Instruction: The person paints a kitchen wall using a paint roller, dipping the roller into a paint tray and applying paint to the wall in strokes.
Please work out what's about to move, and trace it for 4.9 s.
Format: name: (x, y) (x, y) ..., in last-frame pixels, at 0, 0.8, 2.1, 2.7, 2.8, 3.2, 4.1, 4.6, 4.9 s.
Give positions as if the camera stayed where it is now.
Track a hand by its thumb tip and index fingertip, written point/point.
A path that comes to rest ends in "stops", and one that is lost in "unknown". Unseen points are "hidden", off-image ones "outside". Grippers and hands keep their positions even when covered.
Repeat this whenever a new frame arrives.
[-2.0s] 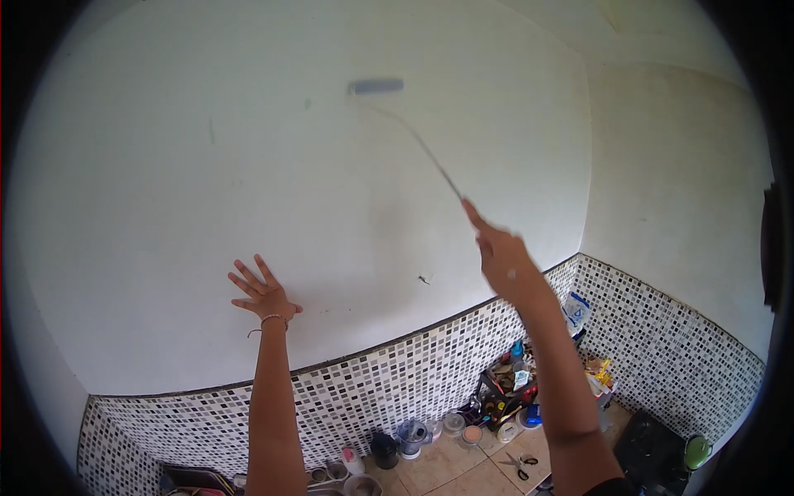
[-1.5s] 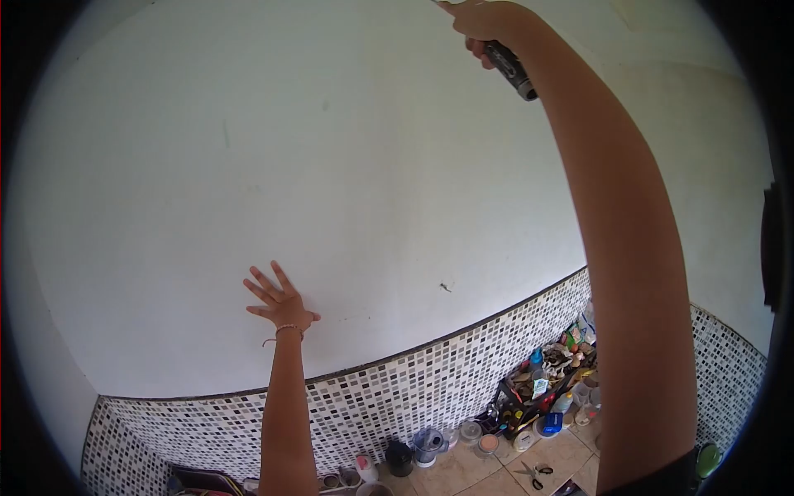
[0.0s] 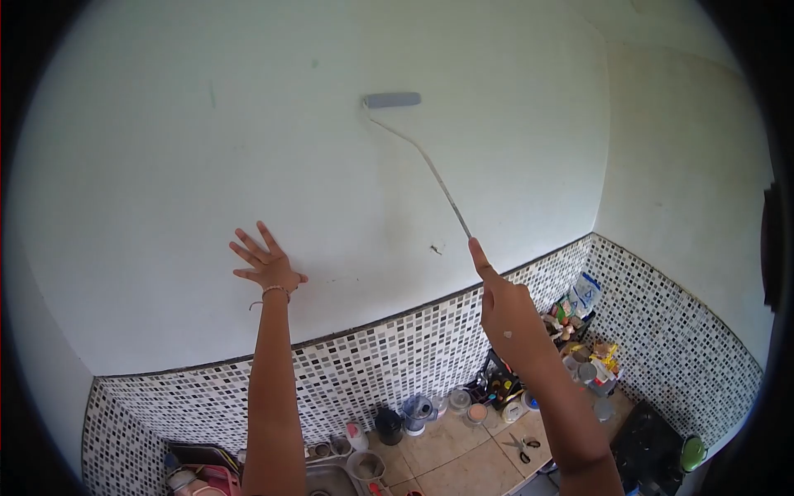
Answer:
long-handled paint roller: (438, 177) (435, 169) (428, 319) (434, 309) (442, 303) (443, 336) (433, 255) (434, 282) (437, 271)
left hand: (306, 279)/(255, 224) (306, 280)/(255, 225) (436, 323)/(422, 324) (444, 313)/(421, 307) (460, 306)/(437, 301) (454, 334)/(433, 320) (282, 240)/(219, 271) (286, 245)/(220, 268) (288, 244)/(221, 267)
right hand: (489, 287)/(480, 234) (478, 276)/(471, 227) (480, 427)/(461, 438) (486, 409)/(489, 433) (499, 399)/(503, 428) (495, 420)/(500, 445) (472, 353)/(474, 382) (464, 371)/(464, 397) (465, 378)/(468, 377)

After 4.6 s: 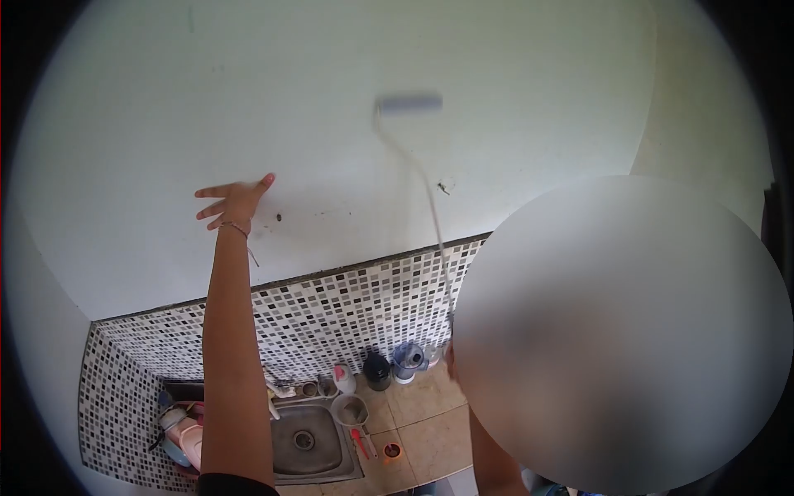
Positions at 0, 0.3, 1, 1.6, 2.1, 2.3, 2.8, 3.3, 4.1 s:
long-handled paint roller: (437, 226) (443, 214) (464, 179) (495, 70) (446, 118) (420, 255) (442, 160) (439, 181) (430, 150)
right hand: (456, 334)/(452, 363) (457, 340)/(461, 339) (492, 298)/(487, 334) (542, 168)/(539, 222) (461, 232)/(452, 261) (428, 359)/(427, 373) (471, 276)/(468, 309) (457, 295)/(451, 323) (456, 264)/(453, 296)

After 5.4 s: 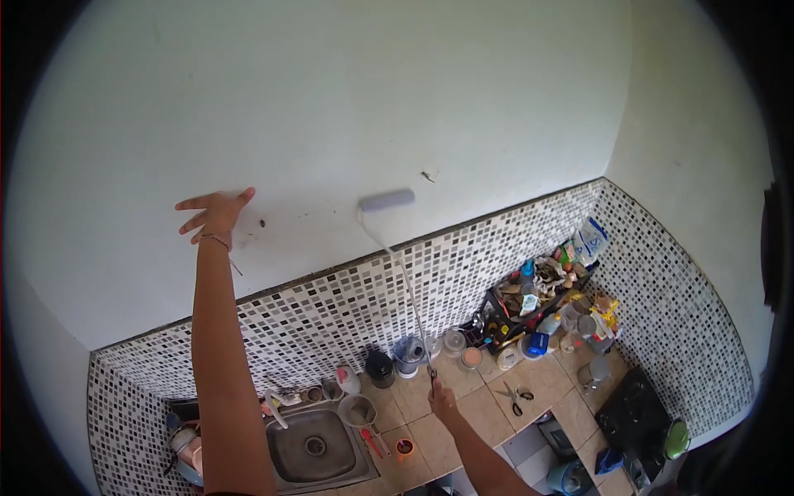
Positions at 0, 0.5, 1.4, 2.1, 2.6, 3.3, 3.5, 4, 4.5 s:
long-handled paint roller: (408, 285) (423, 296) (422, 279) (418, 304) (418, 307) (428, 283) (434, 287) (465, 292) (475, 269)
right hand: (435, 380)/(434, 402) (460, 387)/(463, 415) (455, 372)/(455, 401) (447, 391)/(447, 417) (444, 393)/(443, 420) (443, 399)/(451, 384) (457, 398)/(471, 370) (498, 388)/(500, 363) (509, 372)/(510, 343)

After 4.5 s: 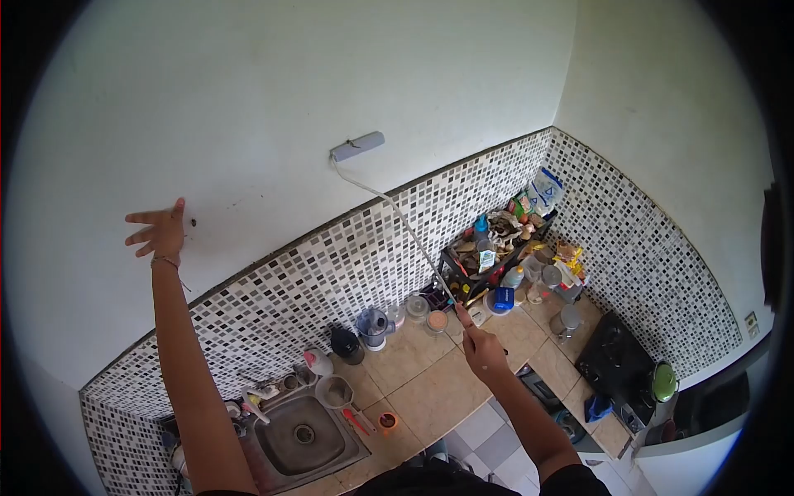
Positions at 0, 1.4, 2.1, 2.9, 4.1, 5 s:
long-handled paint roller: (413, 233) (412, 235) (404, 234) (374, 245) (372, 242) (371, 221)
right hand: (466, 337)/(462, 307) (462, 330)/(456, 307) (454, 339)/(451, 316) (432, 354)/(426, 327) (434, 361)/(427, 330) (440, 347)/(430, 309)

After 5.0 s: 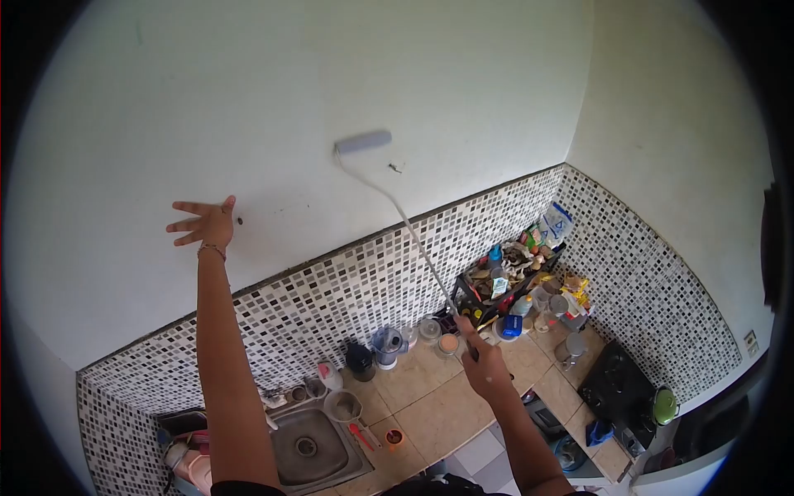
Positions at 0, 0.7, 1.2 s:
long-handled paint roller: (414, 236) (460, 235) (492, 88)
left hand: (230, 195)/(173, 206) (233, 212)/(180, 210) (233, 213)/(183, 205)
right hand: (468, 350)/(461, 315) (516, 331)/(515, 302) (524, 204)/(536, 166)

